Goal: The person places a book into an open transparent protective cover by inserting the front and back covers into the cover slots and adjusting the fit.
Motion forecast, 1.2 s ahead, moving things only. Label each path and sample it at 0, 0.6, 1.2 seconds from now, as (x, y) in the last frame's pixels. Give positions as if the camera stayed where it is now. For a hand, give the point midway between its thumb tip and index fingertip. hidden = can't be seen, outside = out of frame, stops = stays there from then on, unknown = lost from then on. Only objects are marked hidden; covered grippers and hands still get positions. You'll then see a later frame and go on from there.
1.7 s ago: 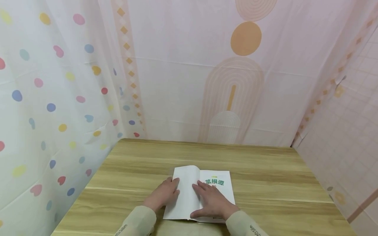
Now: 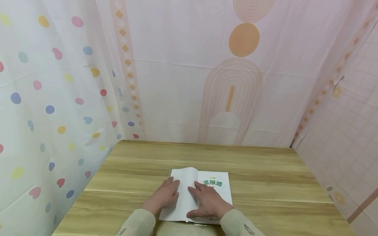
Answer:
left hand: (171, 186) (174, 189) (183, 190)

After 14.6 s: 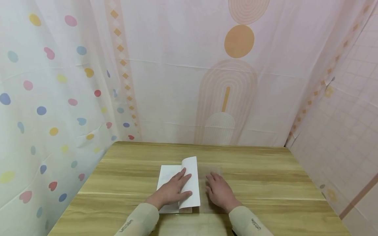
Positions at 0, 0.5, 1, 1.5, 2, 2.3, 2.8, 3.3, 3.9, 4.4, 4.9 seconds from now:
transparent plastic book cover: (210, 187) (210, 187) (210, 187) (211, 187) (212, 186) (213, 184) (215, 183) (215, 182) (216, 179) stops
left hand: (183, 182) (184, 184) (185, 187) (186, 188) (188, 188) (189, 188) (187, 183) (184, 186) (186, 187) (185, 184) (183, 183)
right hand: (198, 180) (198, 184) (198, 185) (198, 185) (196, 186) stops

